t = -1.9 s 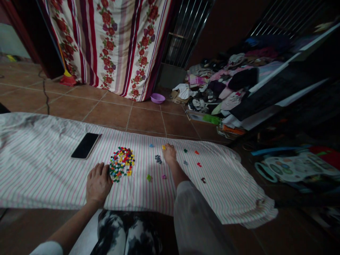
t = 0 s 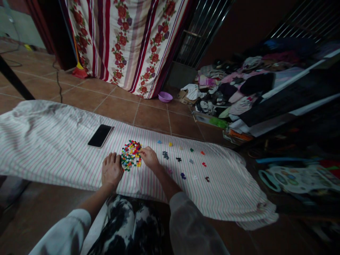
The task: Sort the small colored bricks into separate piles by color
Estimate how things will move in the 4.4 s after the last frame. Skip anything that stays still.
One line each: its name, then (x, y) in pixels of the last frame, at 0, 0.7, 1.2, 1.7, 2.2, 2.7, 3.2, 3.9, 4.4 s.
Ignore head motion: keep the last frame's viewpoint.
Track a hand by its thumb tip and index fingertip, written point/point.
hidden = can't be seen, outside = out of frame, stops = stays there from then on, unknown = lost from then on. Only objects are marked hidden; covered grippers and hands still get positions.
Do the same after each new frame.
small beige brick: hidden hidden hidden (137, 154) (174, 148) hidden hidden (182, 148) (182, 148)
right hand: (141, 154)/(138, 153) (131, 160)/(130, 161) (131, 161)/(131, 161) (138, 157)/(136, 156) (174, 147)/(171, 146) unknown

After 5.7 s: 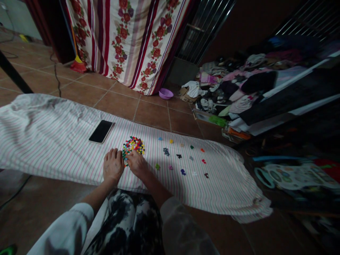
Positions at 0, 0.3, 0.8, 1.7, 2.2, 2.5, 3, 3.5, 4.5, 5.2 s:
small light gray brick: hidden hidden hidden (137, 152) (146, 154) (159, 155) (191, 160) (191, 159) (191, 158) hidden
right hand: (127, 160)/(125, 160) (126, 160)/(124, 161) (124, 161)/(125, 162) (137, 155)/(135, 151) (146, 154)/(145, 152) (159, 156)/(158, 153) (192, 162)/(190, 159) unknown

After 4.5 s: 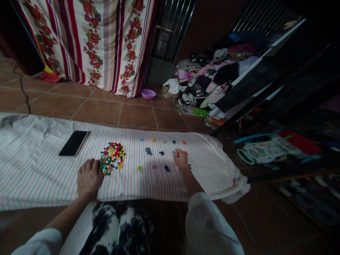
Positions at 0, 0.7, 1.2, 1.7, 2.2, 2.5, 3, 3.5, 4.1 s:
small yellow brick: hidden hidden (120, 166) (121, 167) (122, 165) (126, 163) (142, 148) (157, 139) (153, 140)
right hand: (175, 155)/(175, 150) (139, 162)/(135, 159) (123, 168)/(120, 166) (123, 169)/(122, 168) (125, 167)/(122, 167) (126, 163)/(124, 165) (145, 150)/(141, 148) (158, 140)/(156, 137) (153, 140)/(151, 140)

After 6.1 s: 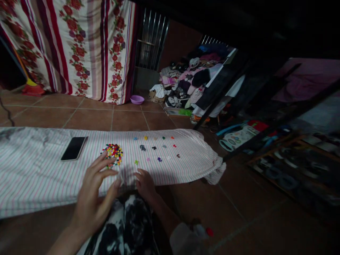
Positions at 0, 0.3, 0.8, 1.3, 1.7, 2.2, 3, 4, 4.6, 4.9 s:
small red brick: hidden hidden hidden hidden (118, 147) (119, 147) (152, 155) (178, 156) stops
left hand: (114, 180)/(111, 167) (114, 172)/(105, 160) (120, 156)/(118, 146) (116, 158)/(116, 150) (117, 160)/(115, 151) (117, 160)/(115, 152) (114, 160)/(114, 154) stops
right hand: (139, 181)/(134, 175) (140, 180)/(134, 174) (128, 160)/(123, 153) (122, 155)/(117, 148) (119, 149)/(118, 149) (120, 149)/(119, 147) (153, 156)/(151, 154) (178, 156)/(177, 155) stops

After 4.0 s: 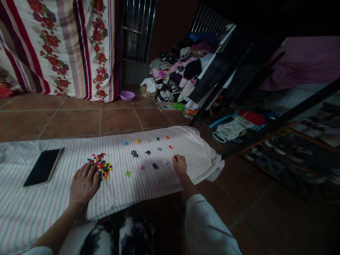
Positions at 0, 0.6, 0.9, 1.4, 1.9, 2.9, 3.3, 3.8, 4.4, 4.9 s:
small red brick: (174, 158) (174, 157) (174, 156) (175, 156) (177, 156) (178, 157) (178, 157) (179, 152) (171, 146) (172, 146)
right hand: (174, 158)/(173, 157) (176, 159)/(173, 157) (173, 157)/(172, 157) (176, 157)/(175, 157) (176, 157)/(176, 155) (177, 157)/(176, 155) (178, 157)/(177, 155) (179, 152)/(178, 150) (170, 147)/(169, 147) (172, 147)/(169, 147)

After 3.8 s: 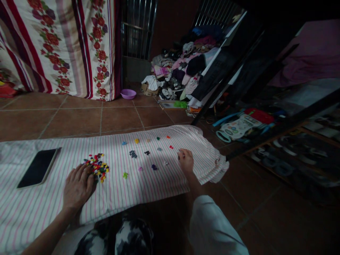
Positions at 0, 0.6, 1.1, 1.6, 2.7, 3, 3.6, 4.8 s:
small red brick: (180, 152) (171, 146) stops
right hand: (179, 152)/(178, 150) (170, 147)/(169, 147) (173, 147)/(170, 147) (173, 147)/(170, 147) (157, 150)/(157, 147) (159, 149)/(157, 149) (161, 149)/(160, 146) (164, 164)/(161, 163)

